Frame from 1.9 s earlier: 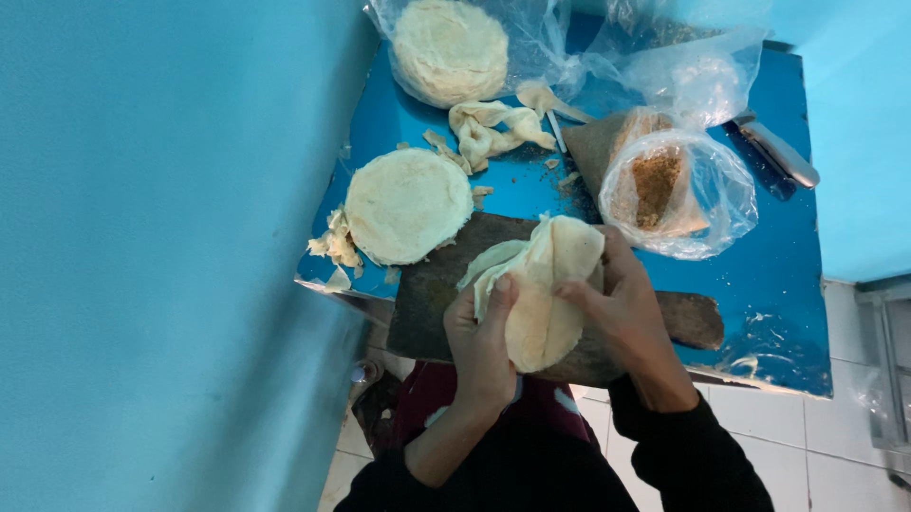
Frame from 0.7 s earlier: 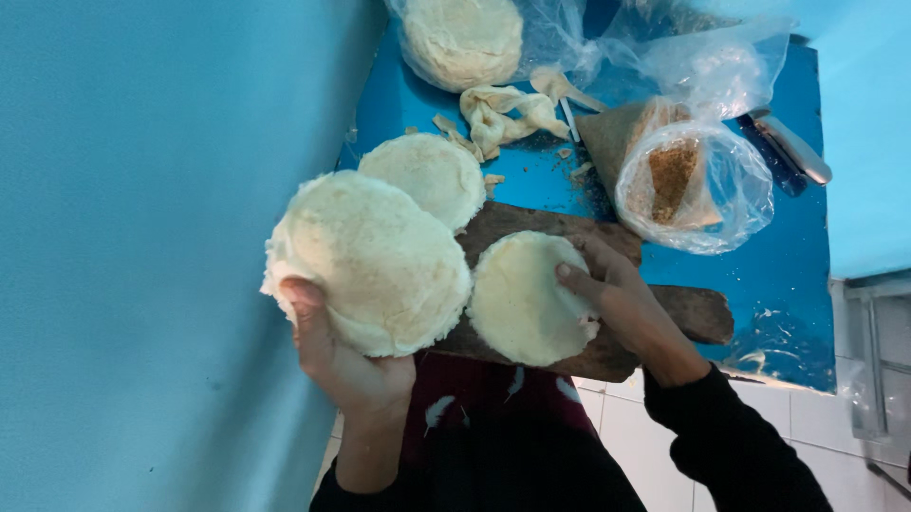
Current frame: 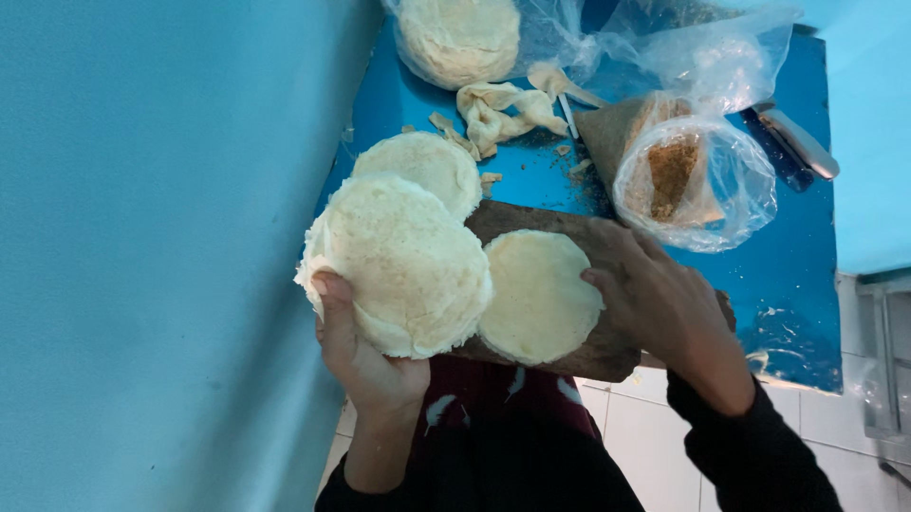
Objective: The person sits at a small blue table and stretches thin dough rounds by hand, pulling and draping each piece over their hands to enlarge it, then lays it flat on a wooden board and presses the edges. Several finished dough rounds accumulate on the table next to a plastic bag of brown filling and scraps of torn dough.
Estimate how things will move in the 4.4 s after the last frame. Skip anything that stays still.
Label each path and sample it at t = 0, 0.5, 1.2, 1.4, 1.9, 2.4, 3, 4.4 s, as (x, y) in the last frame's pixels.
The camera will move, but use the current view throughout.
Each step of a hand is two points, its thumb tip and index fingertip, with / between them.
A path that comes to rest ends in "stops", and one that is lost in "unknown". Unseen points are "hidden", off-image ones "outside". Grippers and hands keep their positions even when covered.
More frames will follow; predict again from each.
stack of thin dough rounds: (399, 266) (417, 262) (531, 272) (536, 271) (538, 271) (536, 271) (529, 271) (535, 284)
left hand: (318, 281)/(342, 230) (341, 277)/(366, 235) (476, 280)/(511, 255) (510, 283)/(519, 248) (502, 294)/(521, 261) (516, 306)/(524, 261) (526, 300)/(515, 253) (507, 290)/(518, 263)
right hand: (584, 283)/(589, 231) (525, 350)/(506, 331) (549, 317)/(548, 300) (554, 324)/(546, 305) (547, 310)/(559, 284) (554, 293)/(562, 283) (562, 299)/(566, 287) (586, 269)/(587, 252)

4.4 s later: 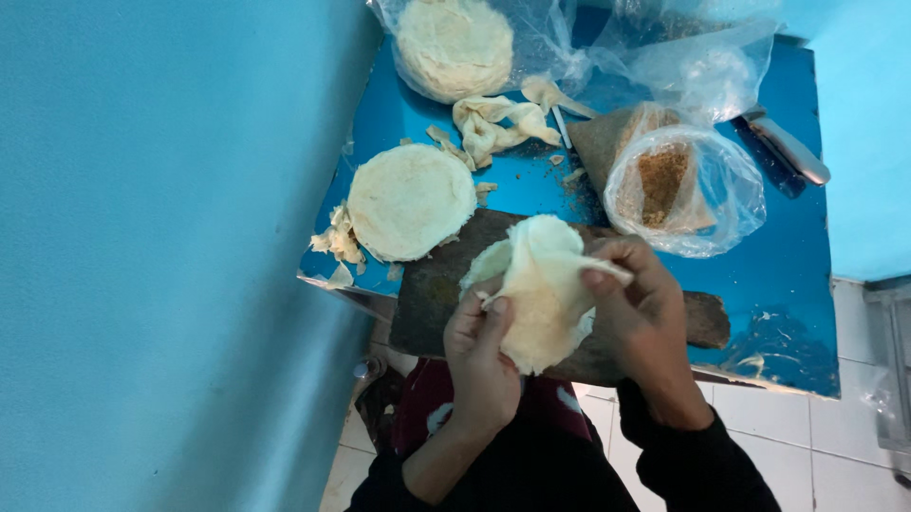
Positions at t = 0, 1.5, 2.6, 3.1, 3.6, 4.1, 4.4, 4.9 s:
stack of thin dough rounds: (532, 292) (347, 273) (392, 289) (397, 291) (403, 292) (497, 256) (527, 289) (522, 275)
thin dough round: (576, 273) (596, 300) (520, 300) (555, 313) stops
left hand: (505, 298)/(516, 272) (315, 310)/(310, 268) (346, 298)/(357, 259) (348, 304)/(360, 263) (371, 303)/(362, 261) (485, 272)/(473, 240) (488, 269)/(498, 242) (462, 274)/(498, 251)
right hand: (583, 277)/(583, 260) (611, 273)/(614, 264) (554, 263)/(558, 253) (596, 296)/(593, 267) (563, 341)/(559, 322) (532, 312)/(543, 273) (566, 236)/(569, 225) (551, 234)/(569, 206)

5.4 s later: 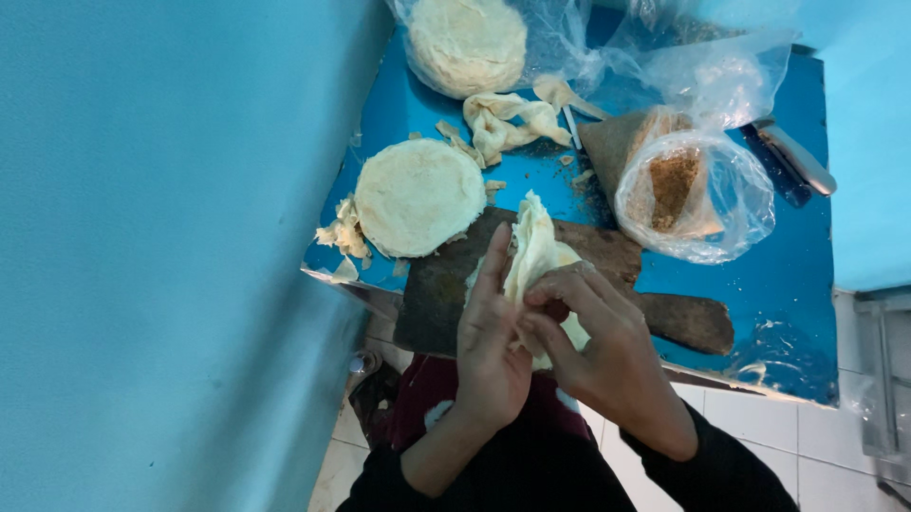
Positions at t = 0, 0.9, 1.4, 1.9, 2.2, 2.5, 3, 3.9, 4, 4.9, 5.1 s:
stack of thin dough rounds: (532, 263) (524, 268) (524, 271) (524, 273) (520, 273) (513, 272) (529, 273) (530, 279) (530, 279) (526, 288) (523, 286)
left hand: (497, 290)/(503, 233) (499, 294)/(498, 241) (500, 293)/(495, 239) (497, 292)/(491, 237) (495, 289)/(489, 234) (488, 288)/(482, 231) (531, 316)/(490, 235) (534, 325)/(502, 243) (531, 321)/(499, 243) (521, 333)/(502, 263) (541, 325)/(502, 262)
right hand: (533, 320)/(539, 299) (538, 322)/(543, 298) (540, 322)/(540, 308) (541, 326)/(546, 313) (542, 333)/(544, 319) (537, 353)/(547, 329) (563, 327)/(557, 325) (577, 294)/(567, 294) (576, 293)/(564, 290) (580, 293)/(573, 281) (566, 297)/(561, 281)

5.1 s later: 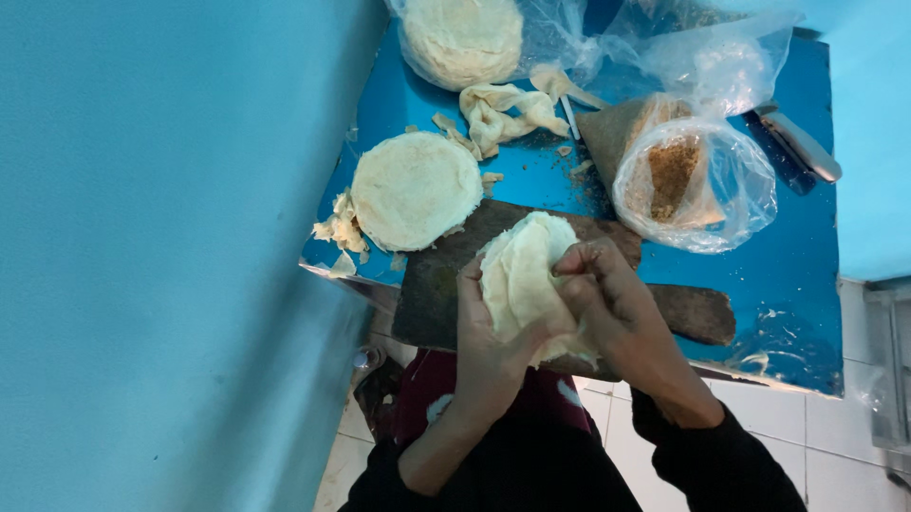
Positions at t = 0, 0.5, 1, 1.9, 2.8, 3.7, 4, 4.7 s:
stack of thin dough rounds: (524, 279) (518, 277) (509, 276) (417, 282) (373, 270) (511, 283) (526, 295) (532, 311)
thin dough round: (559, 310) (565, 299) (573, 293) (672, 271) (527, 295) hidden hidden (491, 256)
left hand: (542, 318)/(503, 255) (549, 316)/(494, 256) (512, 301)/(478, 260) (404, 301)/(369, 245) (356, 291)/(324, 238) (485, 284)/(468, 232) (513, 292)/(500, 243) (531, 301)/(519, 252)
right hand: (568, 290)/(562, 274) (570, 283)/(572, 273) (547, 303)/(564, 265) (687, 228)/(676, 233) (563, 288)/(563, 263) (554, 324)/(576, 263) (571, 284)/(574, 257) (566, 283)/(565, 262)

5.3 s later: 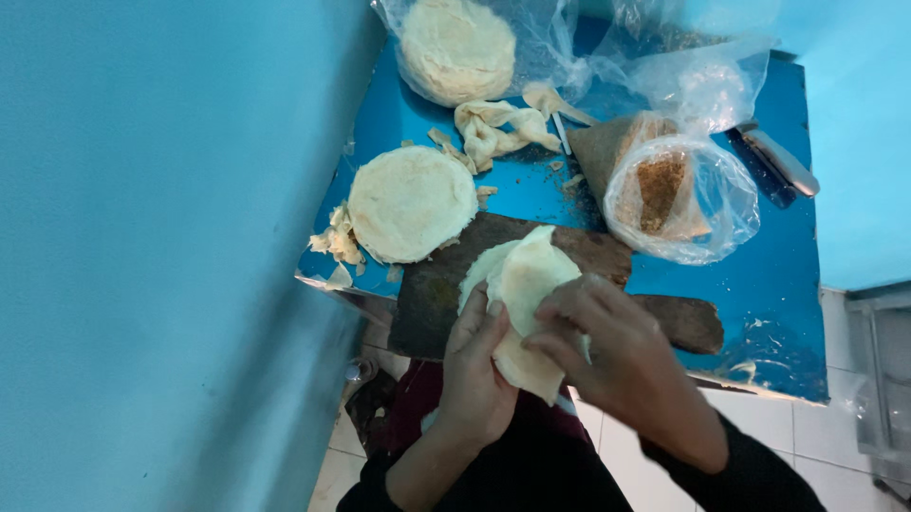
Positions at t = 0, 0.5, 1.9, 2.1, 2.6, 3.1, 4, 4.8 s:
stack of thin dough rounds: (532, 309) (534, 302) (538, 303) (529, 298) (531, 298) (538, 302) (433, 289) (336, 281)
thin dough round: hidden hidden (579, 311) (591, 285) (592, 320) (591, 314) (728, 299) (531, 306)
left hand: (500, 304)/(514, 268) (516, 315)/(526, 272) (543, 309)/(523, 277) (528, 307)/(510, 276) (538, 310)/(521, 278) (535, 321)/(516, 291) (392, 310)/(384, 275) (298, 311)/(296, 269)
right hand: (544, 330)/(553, 309) (557, 323)/(555, 310) (577, 298)/(581, 271) (618, 272)/(622, 261) (612, 298)/(605, 279) (609, 312)/(580, 280) (788, 261)/(790, 266) (582, 286)/(578, 270)

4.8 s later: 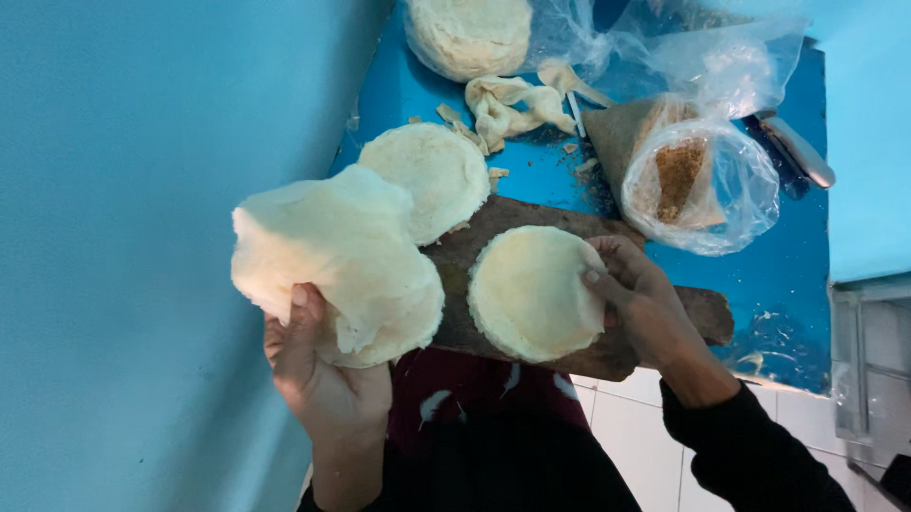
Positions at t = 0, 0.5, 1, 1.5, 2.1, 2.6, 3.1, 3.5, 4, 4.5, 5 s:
stack of thin dough rounds: (339, 263) (358, 265) (421, 263) (531, 284) (507, 287) (440, 271) (398, 261) (404, 264) (401, 267) (415, 195) (431, 195)
thin dough round: hidden hidden hidden (592, 276) (640, 257) (627, 279) (554, 287) (529, 293) (530, 290) (549, 293) (571, 305)
left hand: (299, 294)/(296, 249) (322, 290)/(320, 248) (403, 267)/(398, 235) (539, 297)/(521, 240) (484, 276)/(472, 229) (412, 272)/(395, 220) (365, 263)/(358, 219) (371, 263)/(359, 219) (370, 269)/(361, 223) (387, 201)/(368, 159) (526, 263)/(533, 260)
right hand: (587, 272)/(583, 255) (586, 321)/(589, 286) (526, 340)/(524, 319) (618, 276)/(610, 262) (665, 251)/(624, 239) (666, 278)/(642, 249) (591, 263)/(589, 232) (555, 300)/(561, 261) (551, 315)/(552, 257) (582, 296)/(591, 248) (631, 292)/(626, 248)

